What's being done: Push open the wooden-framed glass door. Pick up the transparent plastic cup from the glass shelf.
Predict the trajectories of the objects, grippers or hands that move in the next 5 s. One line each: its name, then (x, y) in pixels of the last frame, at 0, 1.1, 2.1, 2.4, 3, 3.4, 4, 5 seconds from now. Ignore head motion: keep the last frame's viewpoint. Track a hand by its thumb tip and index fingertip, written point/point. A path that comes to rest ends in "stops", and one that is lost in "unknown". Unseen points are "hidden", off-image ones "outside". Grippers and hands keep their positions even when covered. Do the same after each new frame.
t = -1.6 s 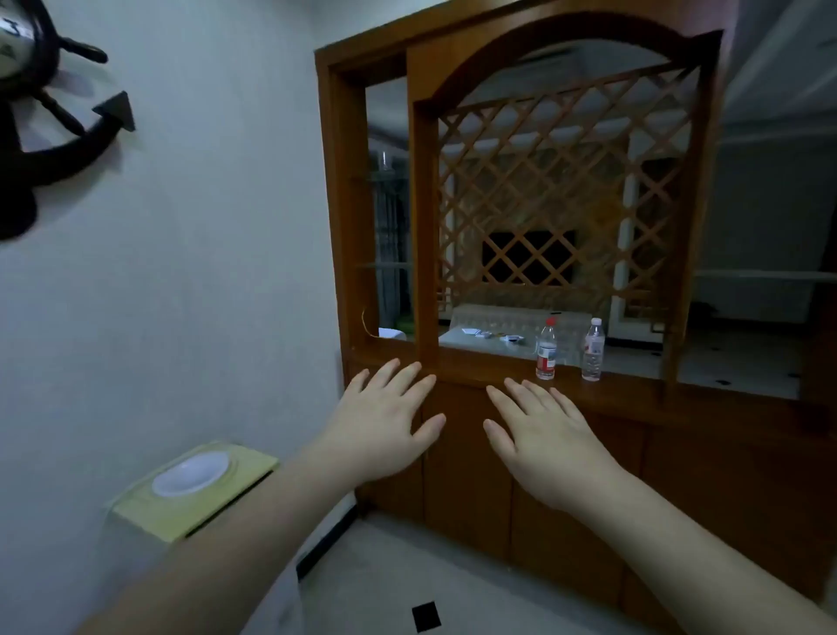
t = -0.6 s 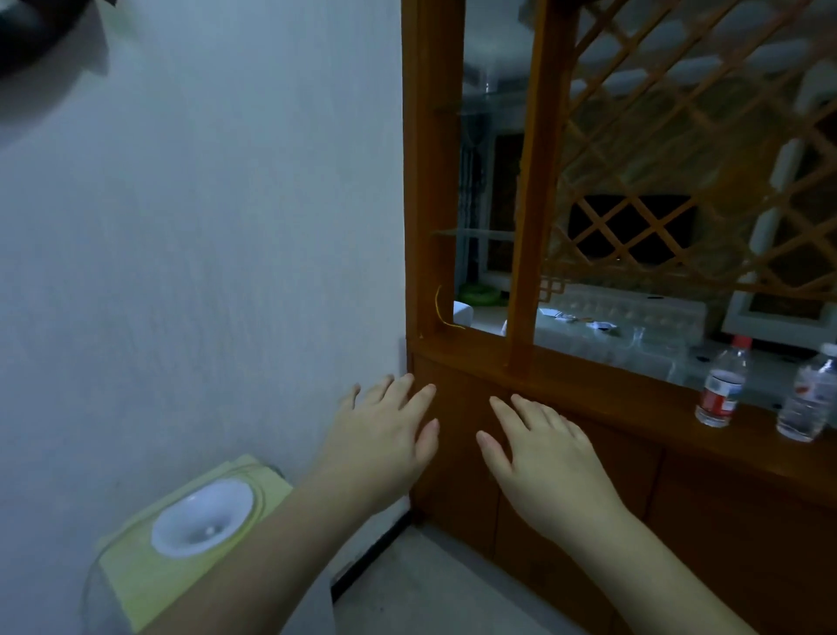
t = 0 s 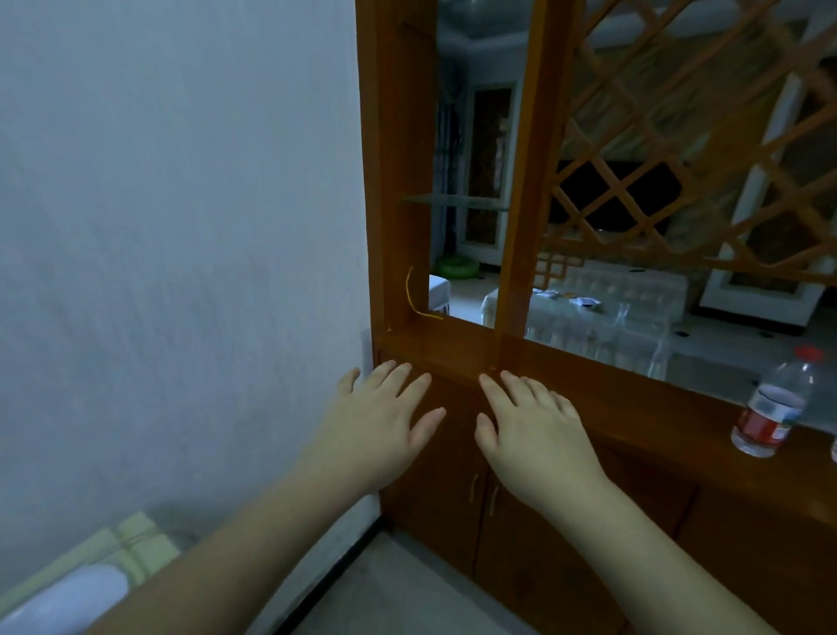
transparent plastic cup: outside outside outside outside outside outside (386, 48) (404, 182)
left hand: (446, 400)/(430, 364) (420, 198)/(417, 186) (439, 59)/(444, 44) (436, 16)/outside (423, 32)/(422, 9) (415, 31)/(412, 10) (364, 52)/(384, 56) (379, 187)/(401, 192)
right hand: (476, 409)/(481, 364) (431, 193)/(438, 183) (444, 36)/(443, 17) outside outside outside (378, 31)/(387, 8) (381, 154)/(400, 144)

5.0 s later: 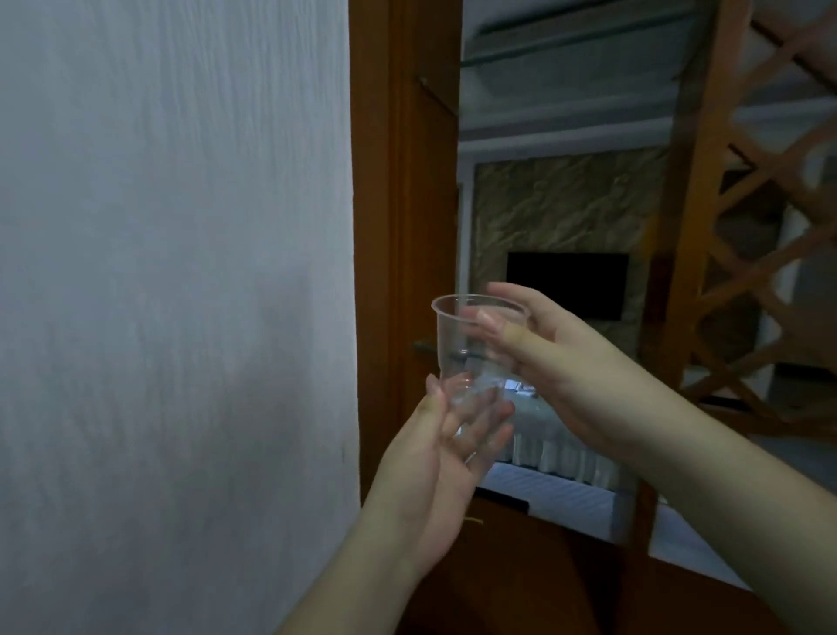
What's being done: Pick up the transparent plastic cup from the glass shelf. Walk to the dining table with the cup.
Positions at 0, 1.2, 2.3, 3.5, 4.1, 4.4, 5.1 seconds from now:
transparent plastic cup: (476, 351) outside hidden hidden hidden hidden hidden
left hand: (437, 377)/(475, 374) outside unknown

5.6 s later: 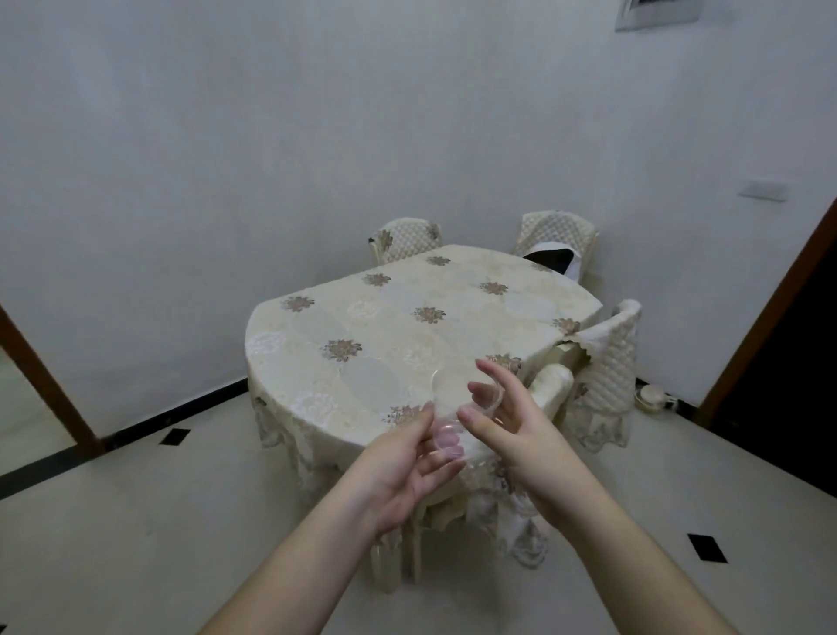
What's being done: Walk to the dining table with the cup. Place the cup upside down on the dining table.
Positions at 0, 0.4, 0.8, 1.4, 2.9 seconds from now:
transparent plastic cup: (463, 403) (487, 358) (462, 360) (413, 359) (438, 371)
left hand: (433, 407)/(456, 427) (461, 360)/(478, 373) (444, 358)/(452, 369) (404, 363)/(412, 366) (427, 372)/(429, 367)
right hand: (461, 414)/(472, 360) (488, 355)/(492, 323) (458, 359)/(465, 331) (403, 360)/(418, 340) (432, 373)/(454, 356)

